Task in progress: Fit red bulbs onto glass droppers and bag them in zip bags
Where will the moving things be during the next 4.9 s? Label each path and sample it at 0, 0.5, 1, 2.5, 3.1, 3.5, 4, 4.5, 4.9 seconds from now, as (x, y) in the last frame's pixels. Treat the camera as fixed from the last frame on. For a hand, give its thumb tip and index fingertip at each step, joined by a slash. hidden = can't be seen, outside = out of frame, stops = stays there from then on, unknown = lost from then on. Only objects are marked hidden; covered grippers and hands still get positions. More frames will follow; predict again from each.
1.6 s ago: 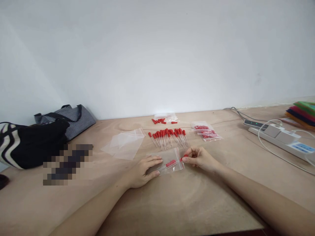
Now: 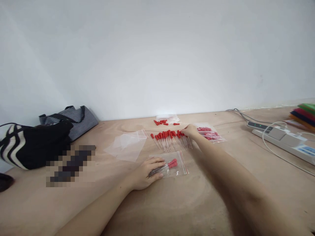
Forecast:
glass dropper with red bulb: (188, 138) (195, 148) (187, 154) (167, 164) hidden hidden hidden hidden hidden
glass dropper with red bulb: hidden hidden hidden hidden (187, 137) (191, 150) (182, 154) (170, 160) (166, 162)
right hand: (181, 133)/(183, 133) (197, 134)/(198, 134) (192, 146)/(195, 146) (179, 156)/(180, 159) (183, 130)/(184, 126) (194, 140)/(196, 137) (185, 149)/(189, 149) (177, 159)/(176, 157) (172, 159)/(174, 162)

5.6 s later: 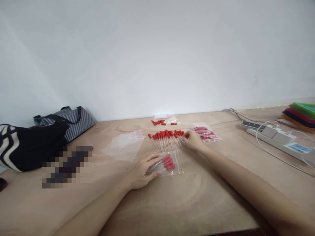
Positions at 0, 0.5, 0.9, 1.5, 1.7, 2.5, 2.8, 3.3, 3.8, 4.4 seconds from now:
clear zip bag: (166, 164) (166, 165) (165, 163) (165, 163) (165, 163) (164, 163) (163, 163) (164, 162) (165, 163) (156, 165)
glass dropper with red bulb: (186, 139) (187, 144) (188, 149) (174, 162) (172, 163) (164, 167) hidden hidden hidden hidden
left hand: (159, 172)/(163, 159) (159, 175)/(164, 161) (159, 173)/(164, 160) (158, 175)/(163, 159) (158, 174)/(163, 159) (157, 175)/(161, 159) (157, 175)/(161, 159) (157, 175)/(162, 160) (157, 172)/(164, 161) (142, 163)/(155, 161)

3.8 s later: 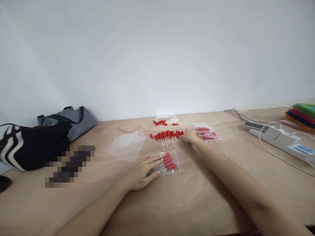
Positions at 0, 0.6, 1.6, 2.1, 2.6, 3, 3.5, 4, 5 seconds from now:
clear zip bag: (167, 163) (158, 166) (149, 154) (151, 152) (149, 152) (148, 152) (149, 150) (149, 152) (147, 152)
left hand: (159, 172)/(166, 161) (144, 163)/(157, 161) (146, 162)/(148, 163) (151, 159)/(154, 157) (152, 160)/(155, 160) (147, 159)/(150, 160) (146, 159)/(150, 157) (146, 159)/(150, 159) (144, 159)/(145, 161)
right hand: (181, 136)/(182, 133) (180, 166)/(168, 165) (163, 153)/(165, 155) (161, 157)/(163, 157) (155, 159)/(157, 160) (157, 156)/(156, 156) (157, 155)/(156, 156) (155, 156)/(154, 157) (152, 156)/(154, 157)

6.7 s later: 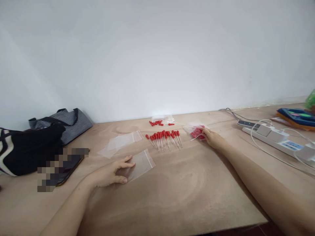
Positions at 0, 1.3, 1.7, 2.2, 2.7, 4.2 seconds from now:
clear zip bag: (136, 166) (146, 167) (152, 168) (151, 167) (152, 167) (160, 167)
glass dropper with red bulb: hidden (181, 135) (181, 148) (179, 151) (178, 152) (162, 169)
left hand: (125, 181)/(135, 165) (160, 176)/(162, 158) (166, 178)/(167, 157) (167, 177)/(167, 157) (166, 176)/(165, 153) (160, 178)/(164, 164)
right hand: (203, 135)/(200, 133) (177, 132)/(177, 128) (182, 144)/(185, 136) (179, 146)/(184, 140) (180, 146)/(184, 143) (172, 167)/(174, 166)

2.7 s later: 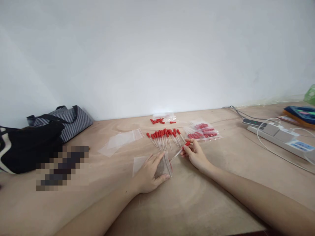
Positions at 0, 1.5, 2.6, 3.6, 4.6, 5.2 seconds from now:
clear zip bag: (153, 167) (162, 166) (163, 166) (163, 165) hidden hidden
glass dropper with red bulb: (180, 151) (164, 169) (162, 166) stops
glass dropper with red bulb: hidden hidden (187, 136) (174, 163) (164, 168) (164, 168)
left hand: (168, 176)/(166, 153) (161, 178)/(165, 163) (156, 178)/(162, 164) (157, 177)/(163, 163) unknown
right hand: (182, 145)/(186, 142) (173, 167)/(175, 165) (186, 132)/(185, 125) (180, 159)/(181, 156) (179, 139)/(179, 139) (176, 125)/(178, 127)

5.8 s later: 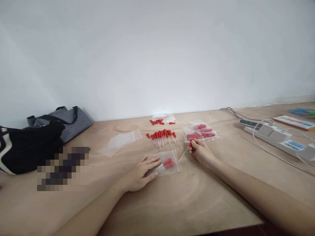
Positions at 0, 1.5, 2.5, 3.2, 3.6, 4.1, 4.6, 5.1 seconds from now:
glass dropper with red bulb: (186, 150) (163, 164) hidden hidden hidden hidden hidden hidden
glass dropper with red bulb: hidden hidden (178, 137) (189, 148) (187, 148) (174, 154) (165, 161) (165, 161)
right hand: (190, 139)/(190, 142) (173, 165)/(176, 167) (172, 131)/(174, 132) (193, 138)/(194, 135) (192, 139)/(194, 138) (178, 150)/(181, 150) (171, 157)/(173, 159) (174, 136)/(176, 134)

